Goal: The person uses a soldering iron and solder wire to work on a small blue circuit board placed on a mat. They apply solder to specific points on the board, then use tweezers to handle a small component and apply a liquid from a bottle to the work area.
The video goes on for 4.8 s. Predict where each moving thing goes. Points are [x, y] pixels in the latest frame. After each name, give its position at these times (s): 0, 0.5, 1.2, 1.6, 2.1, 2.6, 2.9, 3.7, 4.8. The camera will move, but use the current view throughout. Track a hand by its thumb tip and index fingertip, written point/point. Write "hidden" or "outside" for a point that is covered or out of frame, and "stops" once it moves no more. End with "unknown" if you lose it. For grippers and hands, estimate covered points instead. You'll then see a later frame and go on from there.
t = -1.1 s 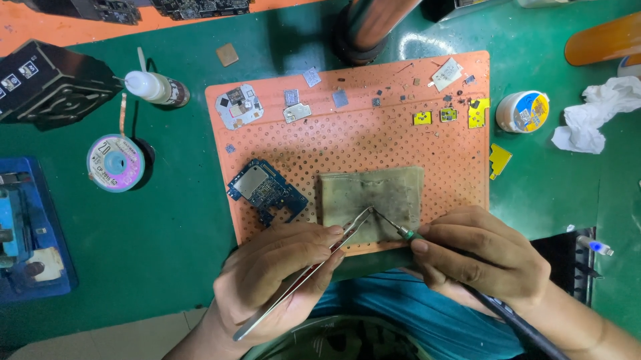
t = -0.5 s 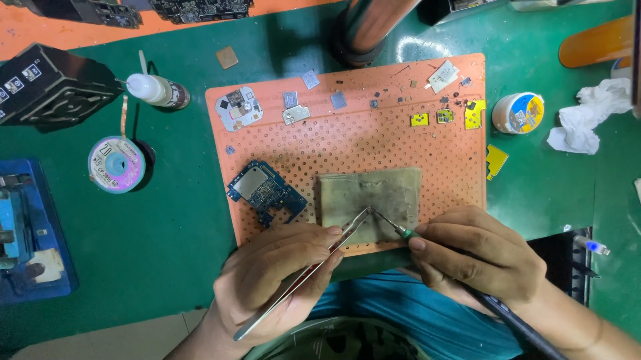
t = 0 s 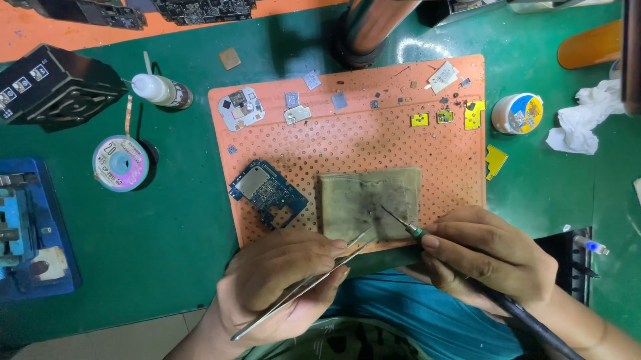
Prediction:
soldering iron with green collar and black handle: [479, 283] [479, 284] [468, 288] [473, 288] [470, 287] [469, 285] [466, 287] [480, 286] [476, 288]
left hand: [346, 272]/[328, 258] [344, 263]/[328, 247] [346, 260]/[327, 251] [345, 260]/[328, 250] [346, 261]/[328, 251] [347, 260]/[328, 251] [347, 261]/[328, 252] [348, 264]/[334, 242] [339, 262]/[329, 244]
right hand: [426, 260]/[429, 242] [428, 261]/[429, 243] [415, 264]/[411, 247] [418, 261]/[416, 247] [418, 262]/[416, 245] [417, 262]/[413, 244] [415, 261]/[412, 244] [421, 257]/[429, 243] [423, 260]/[424, 246]

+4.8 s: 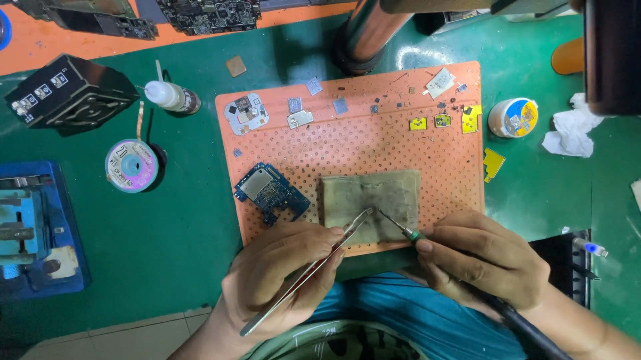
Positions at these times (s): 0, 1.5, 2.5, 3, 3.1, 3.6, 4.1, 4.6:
metal tweezers: [306, 275] [305, 275] [306, 276] [307, 273] [307, 274] [307, 274] [307, 277] [284, 287]
tiny square chip: [371, 211] [368, 210] [374, 217] [371, 210] [371, 209] [372, 209] [370, 217] [392, 238]
left hand: [340, 261]/[330, 243] [344, 258]/[330, 242] [340, 258]/[328, 246] [342, 255]/[332, 242] [342, 256]/[330, 242] [344, 257]/[330, 242] [339, 262]/[329, 245] [324, 278]/[291, 256]
right hand: [422, 259]/[423, 245] [411, 259]/[409, 243] [418, 265]/[412, 246] [416, 261]/[416, 243] [414, 260]/[416, 242] [418, 262]/[415, 245] [426, 266]/[427, 247] unknown

